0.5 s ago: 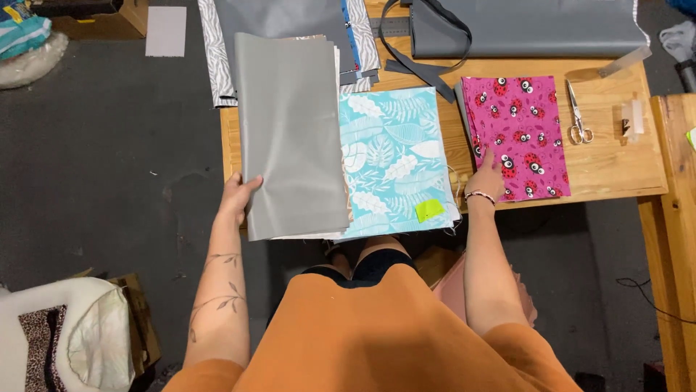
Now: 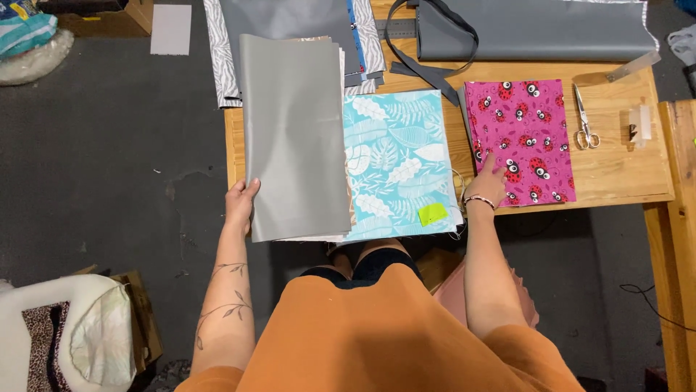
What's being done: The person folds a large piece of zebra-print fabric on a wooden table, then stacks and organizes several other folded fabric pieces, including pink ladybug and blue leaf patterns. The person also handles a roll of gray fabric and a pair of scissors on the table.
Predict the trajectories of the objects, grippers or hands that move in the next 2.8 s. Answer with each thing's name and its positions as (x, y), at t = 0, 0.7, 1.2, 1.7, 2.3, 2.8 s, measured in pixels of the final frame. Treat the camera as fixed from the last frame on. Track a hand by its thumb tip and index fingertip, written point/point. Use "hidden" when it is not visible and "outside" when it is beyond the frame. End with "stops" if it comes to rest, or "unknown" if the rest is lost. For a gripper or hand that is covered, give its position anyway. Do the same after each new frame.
pink ladybug fabric stack with gray backing: (520, 143) (522, 143) (454, 108) (326, 164) (330, 169) (321, 162)
stack of narrow gray fabric pieces: hidden hidden (439, 131) (428, 150) (433, 146) (435, 146)
left hand: (256, 179)/(257, 178) (256, 180)/(256, 178) (285, 183)/(270, 168) (301, 175)/(301, 179) (302, 190)/(293, 178) (282, 178)/(274, 168)
right hand: (471, 182)/(492, 156) (478, 178)/(494, 154) (450, 157)/(461, 128) (315, 218)/(319, 191) (405, 186)/(446, 160) (409, 184)/(450, 149)

